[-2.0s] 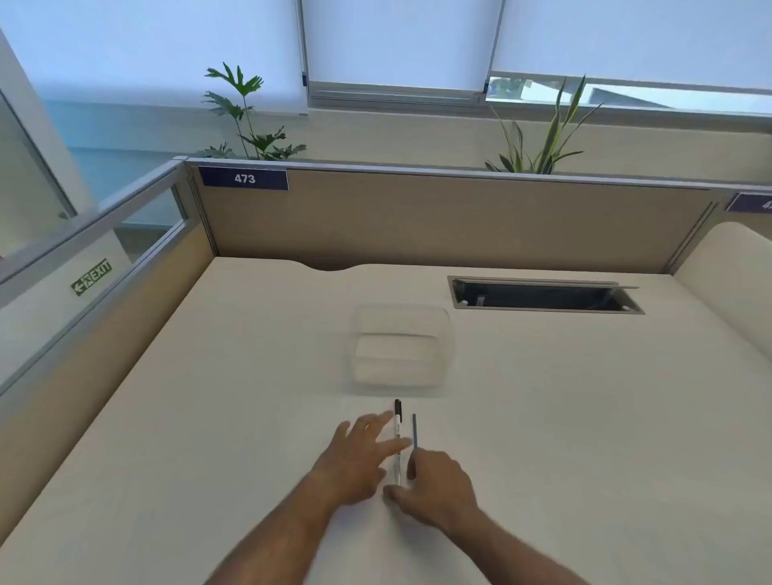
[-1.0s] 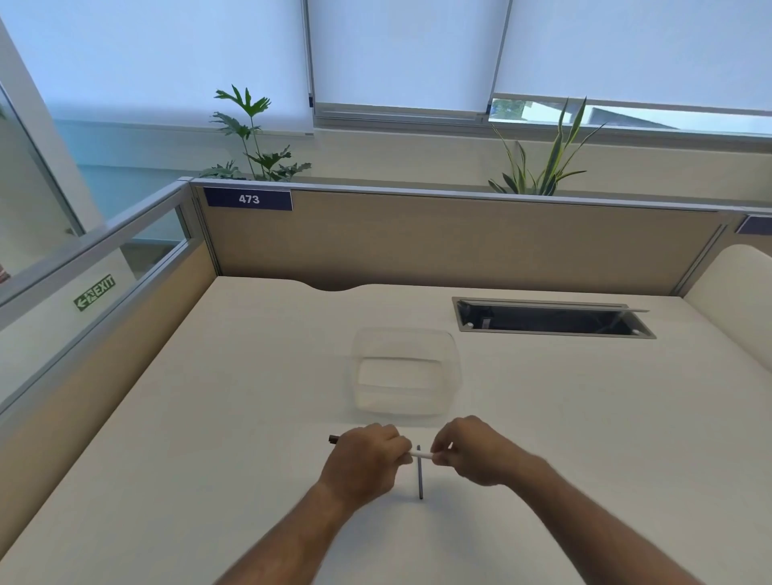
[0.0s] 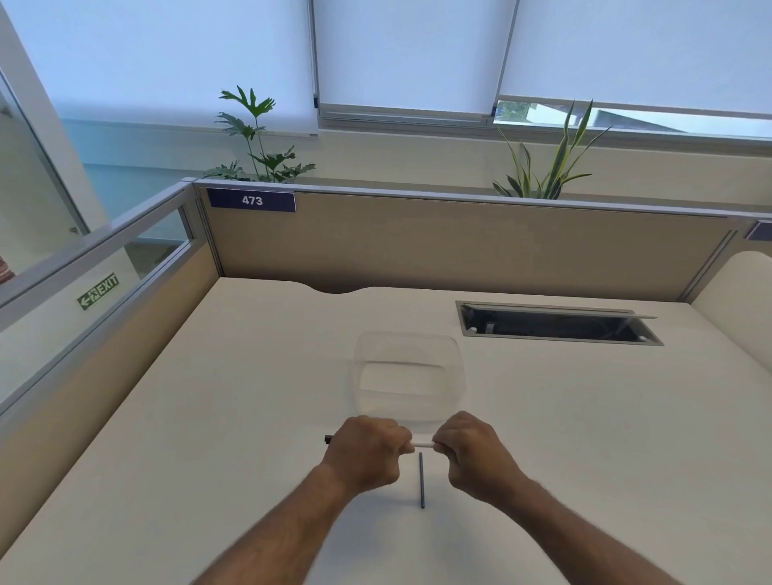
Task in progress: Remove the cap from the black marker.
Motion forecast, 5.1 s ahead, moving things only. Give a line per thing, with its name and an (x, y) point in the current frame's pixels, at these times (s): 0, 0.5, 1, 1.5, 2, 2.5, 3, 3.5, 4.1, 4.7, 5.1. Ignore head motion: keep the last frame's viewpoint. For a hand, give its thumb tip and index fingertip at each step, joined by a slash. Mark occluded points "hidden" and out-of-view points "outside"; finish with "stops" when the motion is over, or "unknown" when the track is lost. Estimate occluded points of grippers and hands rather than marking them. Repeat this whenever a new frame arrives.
white marker barrel with black cap: (393, 443) (395, 433) (390, 437) (393, 439) (393, 425) (389, 428) (392, 429) stops
left hand: (404, 437)/(396, 442) (407, 441)/(403, 444) (402, 449)/(392, 450) (410, 436)/(400, 439) (415, 436)/(400, 438) (414, 430)/(396, 435) (420, 439)/(406, 430) (411, 425)/(405, 436) stops
right hand: (441, 444)/(439, 452) (439, 441)/(442, 456) (446, 440)/(436, 449) (448, 443)/(440, 452) (435, 440)/(435, 456) (450, 437)/(437, 448) (441, 432)/(435, 441) (449, 432)/(450, 440) (445, 431)/(440, 439) (437, 430)/(434, 436) (440, 430)/(433, 438)

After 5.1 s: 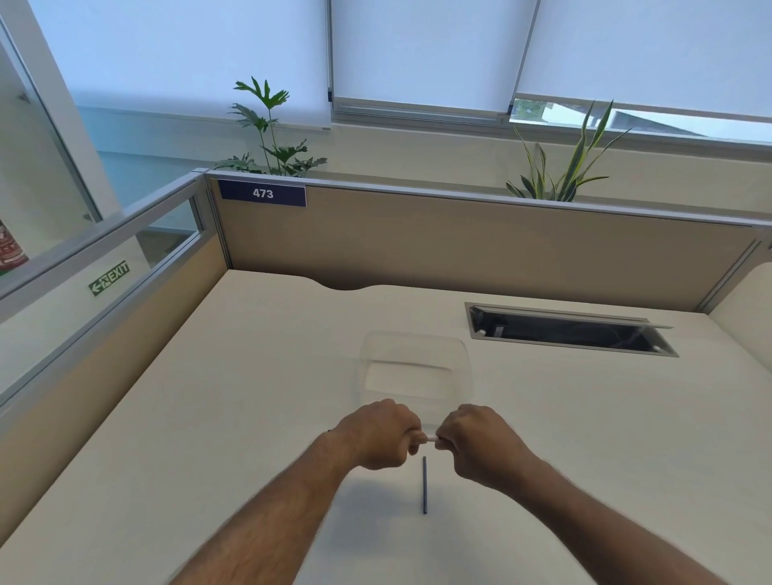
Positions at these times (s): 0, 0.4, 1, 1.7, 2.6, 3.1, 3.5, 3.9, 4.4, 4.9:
white marker barrel with black cap: (396, 437) (397, 434) (393, 433) (387, 435) (383, 432) (381, 434) (379, 437) (376, 438) (370, 434) (393, 434)
short black marker end plug: hidden hidden (446, 432) (443, 439) (439, 438) (438, 440) (443, 444) (439, 444) (460, 440) (464, 470)
left hand: (419, 431)/(410, 451) (428, 445)/(415, 436) (410, 430)/(412, 437) (430, 434)/(425, 431) (424, 432)/(434, 438) (422, 434)/(429, 443) (420, 435)/(433, 439) (414, 435)/(427, 442) (414, 418)/(414, 424) (409, 409)/(396, 407)
right hand: (446, 435)/(439, 443) (446, 436)/(449, 446) (440, 448)/(440, 419) (434, 455)/(431, 425) (460, 445)/(439, 439) (460, 450)/(445, 450) (440, 443)/(444, 441) (439, 442)/(437, 445) (464, 456)/(459, 450) (467, 491)/(467, 489)

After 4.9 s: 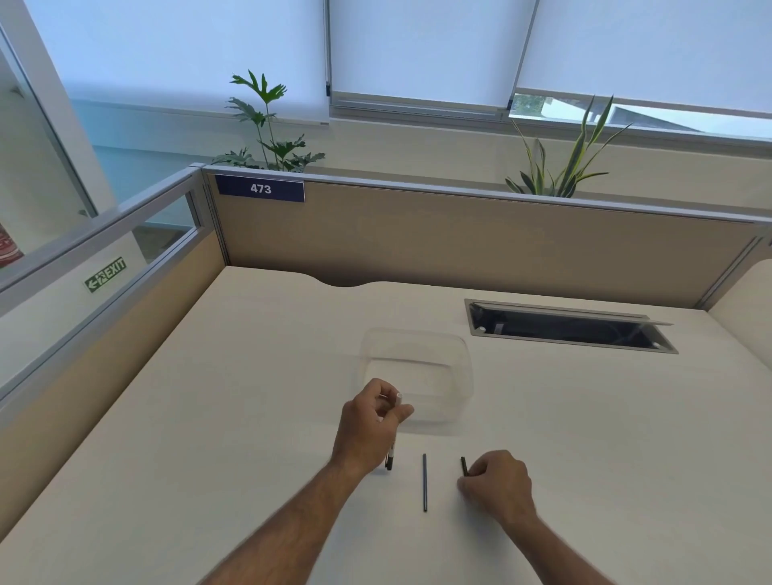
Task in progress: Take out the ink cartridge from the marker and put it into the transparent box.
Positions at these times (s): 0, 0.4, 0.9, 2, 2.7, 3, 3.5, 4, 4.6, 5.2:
white marker barrel with black cap: (393, 432) (396, 434) (402, 433) (412, 425) (409, 427) (405, 436) (408, 428) (417, 409) (418, 409) (407, 426)
black ink cartridge: hidden hidden hidden hidden hidden (390, 456) (388, 451) (393, 430) (403, 404) (409, 401)
left hand: (410, 407)/(397, 405) (412, 408)/(398, 405) (388, 404)/(378, 408) (379, 473)/(338, 420) (379, 473)/(340, 419) (379, 472)/(340, 419) (384, 473)/(358, 426) (392, 443)/(390, 440) (409, 401)/(414, 398) (416, 396)/(420, 396)
right hand: (467, 488)/(468, 486) (434, 474)/(445, 463) (425, 467)/(427, 463) (415, 422)/(414, 395) (412, 430)/(410, 401) (410, 433)/(405, 403) (416, 422)/(416, 391) (423, 407)/(428, 378) (435, 429)/(447, 427) (412, 424)/(413, 411)

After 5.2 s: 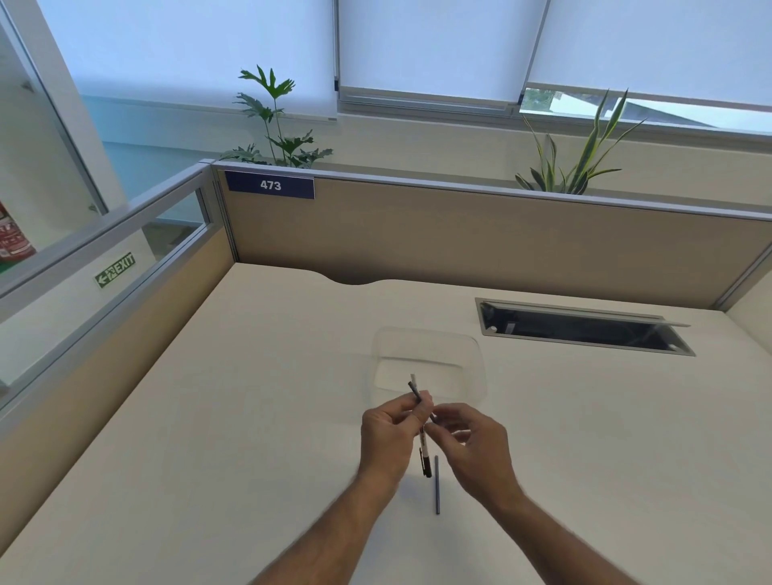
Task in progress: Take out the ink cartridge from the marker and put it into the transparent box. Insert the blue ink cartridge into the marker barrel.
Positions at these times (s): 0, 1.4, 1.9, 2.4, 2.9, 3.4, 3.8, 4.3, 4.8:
white marker barrel with black cap: (421, 428) (400, 422) (399, 427) (409, 434) (417, 431) stops
black ink cartridge: (423, 403) (446, 374) stops
blue ink cartridge: (437, 485) (438, 485) (444, 489) (448, 399) (455, 373) (451, 377) hidden hidden hidden
left hand: (430, 398)/(435, 398) (409, 399)/(403, 394) (408, 404)/(404, 397) (423, 417)/(419, 409) (433, 421)/(431, 412) (436, 423)/(434, 412) (431, 419)/(432, 409) (426, 421)/(428, 413) (425, 428)/(428, 418)
right hand: (425, 427)/(427, 413) (429, 490)/(452, 491) (448, 484)/(453, 495) (445, 404)/(441, 395) (453, 377)/(456, 370) (448, 384)/(450, 376) (435, 405)/(438, 393) (473, 472)/(487, 474) (486, 485)/(490, 496)

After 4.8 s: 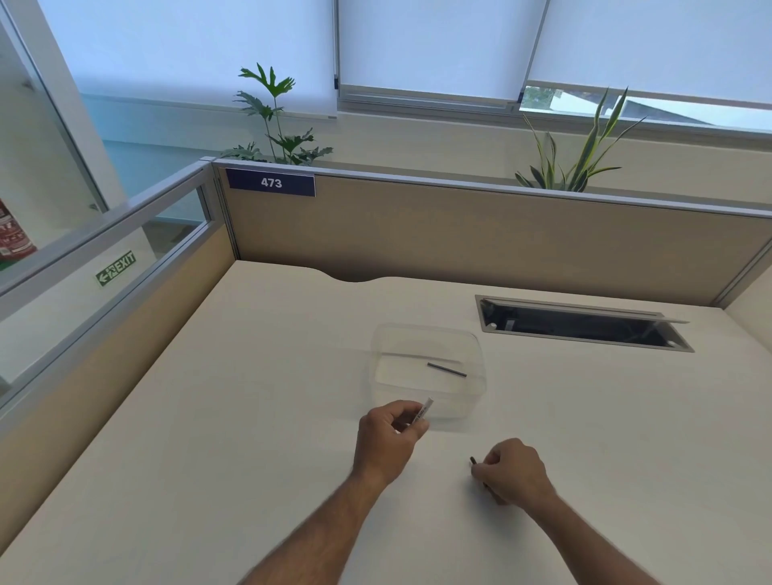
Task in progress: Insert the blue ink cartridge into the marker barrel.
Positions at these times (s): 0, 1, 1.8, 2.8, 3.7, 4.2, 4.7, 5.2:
white marker barrel with black cap: (416, 420) (417, 428) (406, 445) (412, 451) (412, 450) (404, 454) stops
short black marker end plug: (475, 466) (450, 413) (456, 429) hidden hidden hidden hidden hidden
left hand: (425, 422)/(428, 413) (426, 430)/(436, 411) (433, 439)/(439, 429) (436, 445)/(437, 466) (438, 445)/(440, 455) (430, 446)/(430, 459) (434, 446)/(429, 458) (437, 443)/(434, 455)
right hand: (485, 479)/(490, 490) (455, 418)/(451, 411) (450, 440)/(447, 431) (448, 444)/(445, 449) (445, 427)/(459, 468) (450, 439)/(454, 461) (445, 439)/(449, 453) (446, 429)/(447, 456)

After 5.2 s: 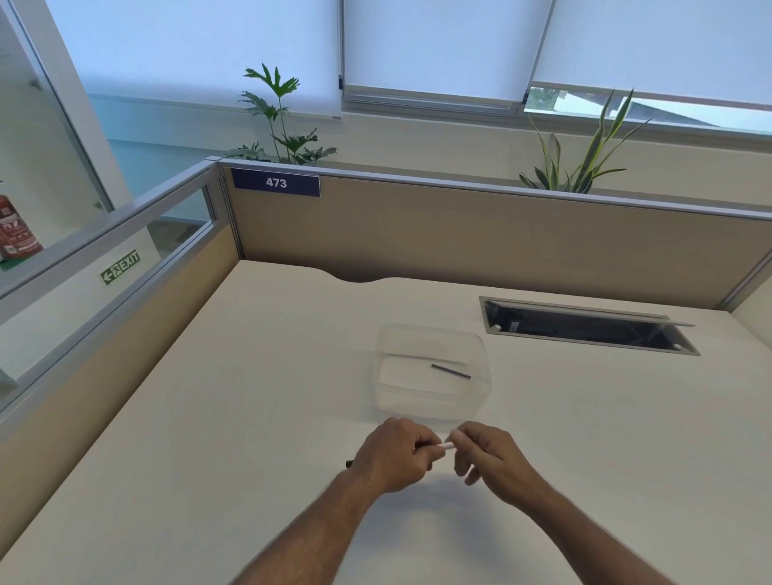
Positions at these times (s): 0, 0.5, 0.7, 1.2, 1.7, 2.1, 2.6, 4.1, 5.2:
white marker barrel with black cap: (408, 454) (415, 460) (413, 458) (402, 442) (400, 440) (404, 449) (400, 436) (408, 447) (398, 453)
left hand: (442, 445)/(438, 456) (443, 451)/(451, 463) (440, 448)/(445, 464) (430, 437)/(449, 439) (433, 433)/(430, 445) (437, 438)/(440, 453) (440, 429)/(433, 439) (436, 437)/(434, 457) (439, 444)/(436, 460)
right hand: (451, 431)/(452, 457) (452, 446)/(453, 468) (456, 443)/(458, 469) (453, 428)/(462, 461) (450, 420)/(456, 455) (451, 428)/(464, 462) stops

